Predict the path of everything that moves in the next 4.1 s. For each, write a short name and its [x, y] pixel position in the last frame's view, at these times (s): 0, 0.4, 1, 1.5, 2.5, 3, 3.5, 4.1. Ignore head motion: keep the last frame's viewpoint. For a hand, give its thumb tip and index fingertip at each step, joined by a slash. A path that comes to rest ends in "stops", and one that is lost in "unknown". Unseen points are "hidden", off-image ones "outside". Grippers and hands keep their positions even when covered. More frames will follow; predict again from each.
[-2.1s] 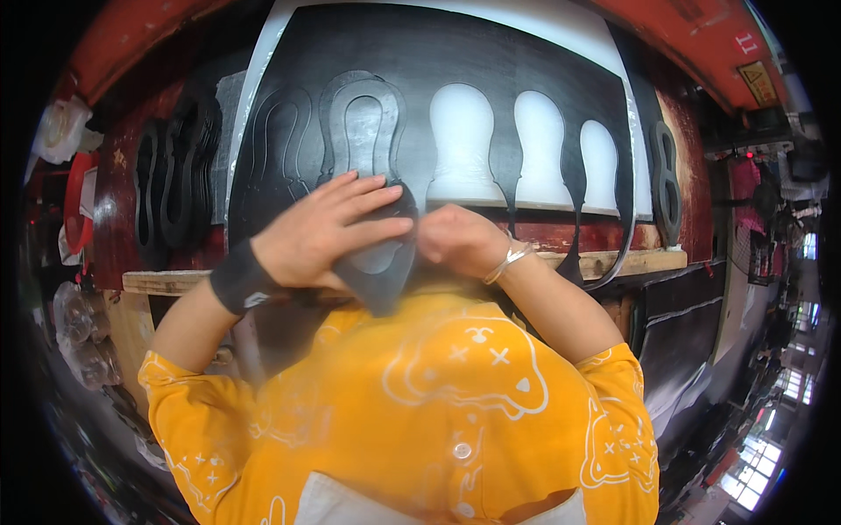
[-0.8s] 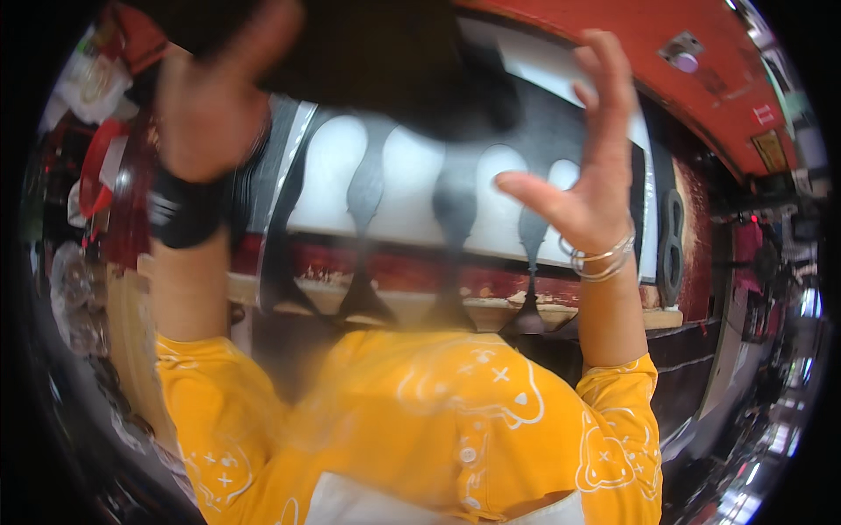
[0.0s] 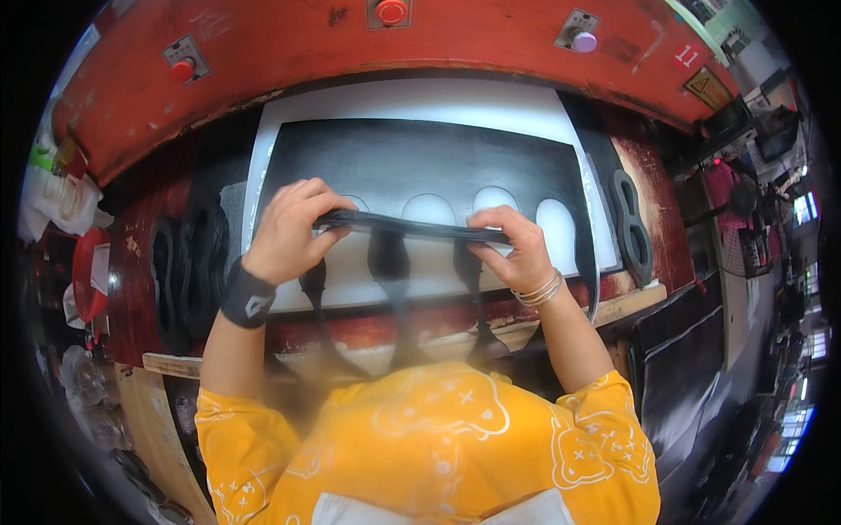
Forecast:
black rubber sheet with cut-out holes: [420, 171] [420, 171] [420, 171] [420, 171] [420, 171] [420, 171] [420, 171] [488, 194]
thick stack of black sole cutouts: [414, 227] [399, 231] [355, 187] [256, 228] [153, 287] hidden hidden hidden
black rubber inner offcuts: hidden hidden [375, 192] [377, 194] [529, 251] [657, 350] hidden hidden
left hand: [348, 237]/[359, 193] [355, 227]/[372, 212] [364, 227]/[366, 190] [340, 229]/[363, 210] [137, 283]/[130, 285] [157, 210]/[152, 198] [242, 198]/[233, 179] [238, 209]/[232, 194]
right hand: [471, 249]/[472, 217] [459, 234]/[445, 197] [410, 199]/[412, 178] [434, 194]/[420, 168] [548, 224]/[519, 216] [653, 346]/[658, 344] [624, 308]/[628, 311] [575, 276]/[586, 252]

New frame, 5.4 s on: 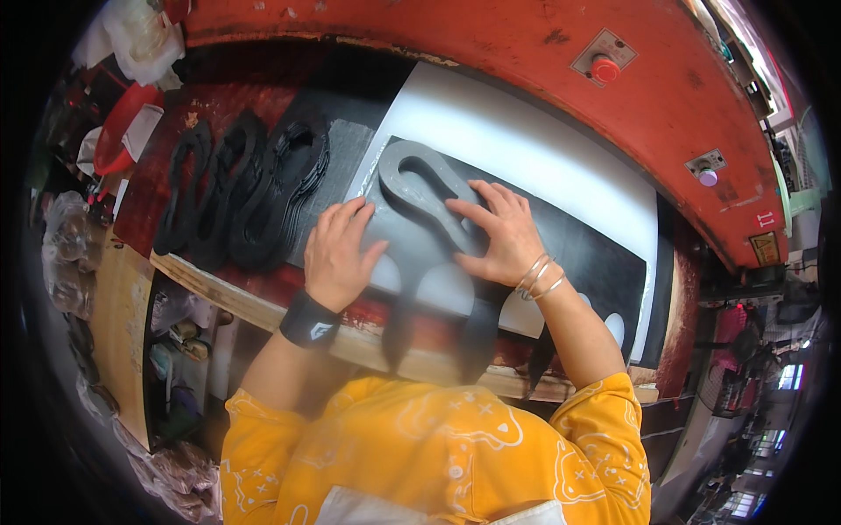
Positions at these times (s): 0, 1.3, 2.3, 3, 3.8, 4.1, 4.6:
sole-shaped metal cutting die: [440, 199] [483, 144] hidden [446, 177] [582, 237] [591, 219] [591, 219]
left hand: [379, 243]/[369, 206] [452, 235]/[448, 204] [488, 194]/[486, 181] [437, 227]/[399, 162] [432, 243]/[409, 190] [458, 263]/[459, 234] [490, 222]/[488, 214]
right hand: [467, 256]/[455, 204] [666, 193]/[692, 189] [583, 264]/[588, 247] [457, 219]/[456, 160] [599, 280]/[594, 227] [643, 242]/[657, 211] [701, 159]/[729, 174]

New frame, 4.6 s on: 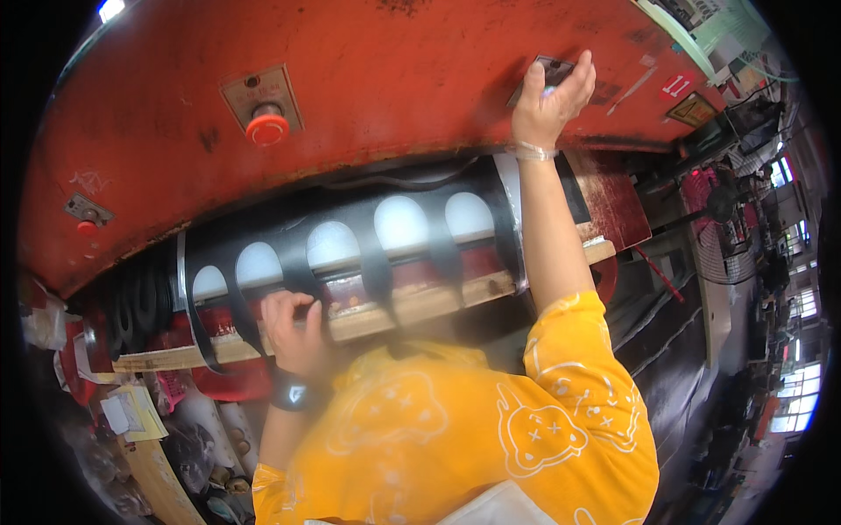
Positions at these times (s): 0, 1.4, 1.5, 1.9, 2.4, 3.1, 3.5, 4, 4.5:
sole-shaped metal cutting die: [407, 175] [414, 261] [419, 280] [582, 241] [588, 276] stops
black rubber sheet with cut-out holes: [357, 213] [357, 213] [357, 213] [357, 213] [402, 323] [441, 378] [444, 401] [478, 408] [370, 441]
thin bunch of black sole cutouts: hidden hidden hidden [435, 299] [435, 299] [435, 299] [460, 339] [446, 301] [361, 374]
left hand: [313, 308]/[306, 303] [336, 418]/[322, 402] [330, 431]/[318, 416] [308, 432]/[304, 424] [483, 325]/[486, 280] [515, 380]/[512, 330] [505, 353]/[509, 327] [464, 346]/[460, 330] [383, 414]/[381, 384]
right hand: [531, 68]/[589, 60] [442, 290]/[423, 232] [458, 303]/[436, 245] [571, 273]/[594, 243] [547, 373]/[544, 373] [584, 348]/[539, 342] [569, 358]/[547, 337] [571, 343]/[563, 349] [587, 317]/[585, 296]

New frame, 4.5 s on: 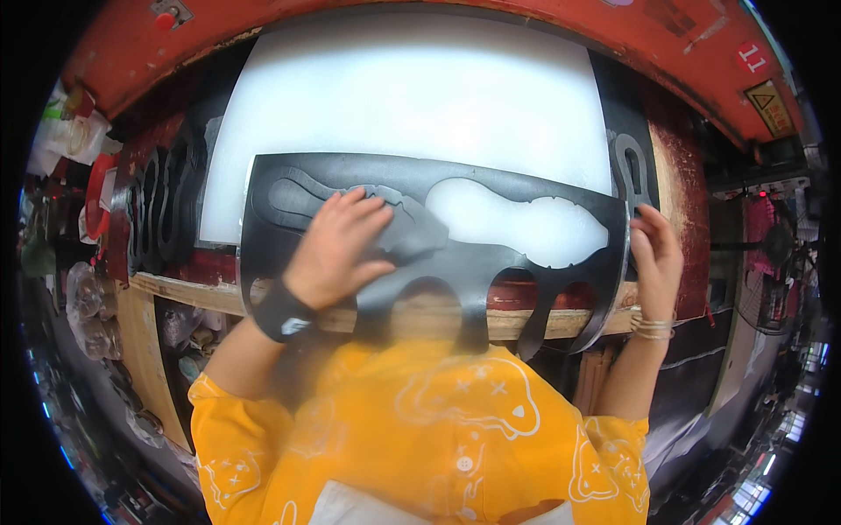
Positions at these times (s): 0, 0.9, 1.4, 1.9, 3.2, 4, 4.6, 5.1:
black rubber sheet with cut-out holes: [440, 249] [440, 249] [440, 249] [440, 249] [440, 249] [433, 238] [576, 345] [530, 416]
thin bunch of black sole cutouts: [368, 217] [463, 66] [431, 104] [342, 107] hidden hidden hidden hidden
left hand: [371, 252]/[380, 205] [425, 171]/[429, 77] [418, 160]/[432, 148] [360, 147]/[394, 158] [151, 145]/[139, 135] [231, 148]/[227, 135] [474, 369]/[479, 368] [509, 451]/[537, 458]
right hand: [630, 235]/[632, 212] [410, 153]/[413, 77] [486, 80]/[459, 103] [442, 130]/[439, 97] [713, 255]/[696, 242] [642, 320]/[644, 322] [517, 433]/[507, 379] outside

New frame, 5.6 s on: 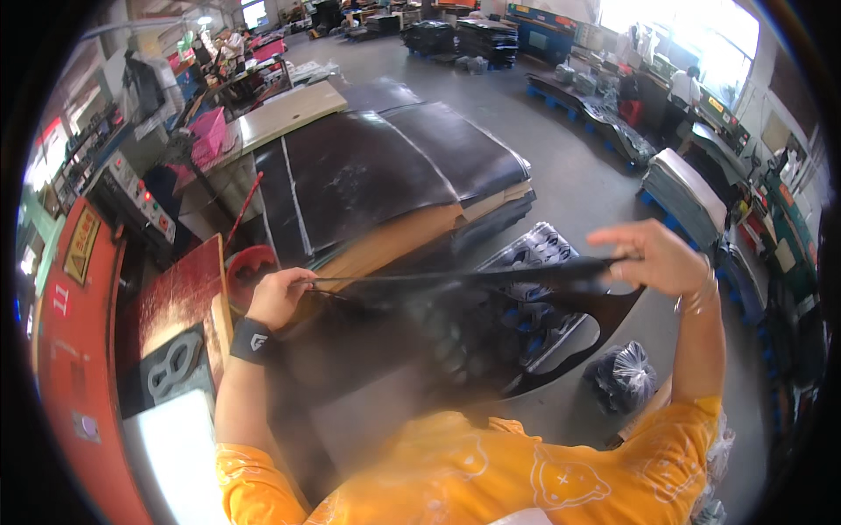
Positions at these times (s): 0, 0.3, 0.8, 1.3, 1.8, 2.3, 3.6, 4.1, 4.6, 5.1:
black rubber sheet with cut-out holes: [460, 289] [467, 325] [561, 197] [509, 288] [465, 352] [456, 357] hidden hidden hidden hidden
uncut black rubber sheet: [368, 177] [368, 177] [368, 177] [368, 177] hidden hidden [359, 162] [354, 148] [348, 153] [366, 149]
left hand: [304, 283]/[310, 277] [347, 239]/[360, 238] [513, 106]/[514, 109] [530, 117]/[543, 116] [434, 305]/[444, 299] [435, 303]/[434, 289] [354, 187]/[350, 181] [393, 143]/[386, 151] [341, 165]/[337, 181] [369, 113]/[361, 122]
right hand: [617, 272]/[589, 241] [630, 314]/[620, 313] [664, 200]/[664, 194] [703, 236]/[703, 232] [503, 387]/[514, 383] [498, 392]/[512, 398] [434, 180]/[452, 187] [375, 166]/[384, 172] [358, 183]/[370, 188] [365, 192]/[371, 198]

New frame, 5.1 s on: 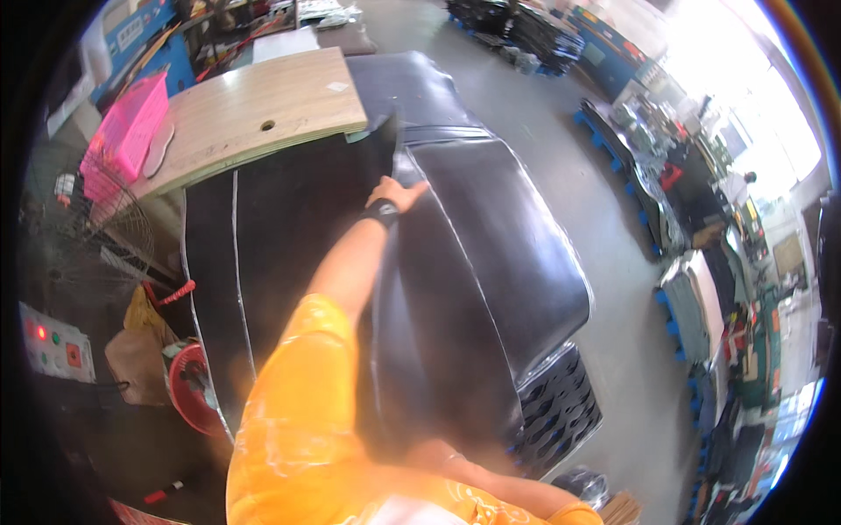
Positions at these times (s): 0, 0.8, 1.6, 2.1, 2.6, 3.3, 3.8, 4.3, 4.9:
uncut black rubber sheet: [394, 289] [328, 452] outside hidden hidden hidden hidden hidden hidden
left hand: [412, 187]/[388, 191] [313, 494]/[320, 497] outside unknown
right hand: [407, 470]/[413, 471] [526, 442]/[538, 419] unknown

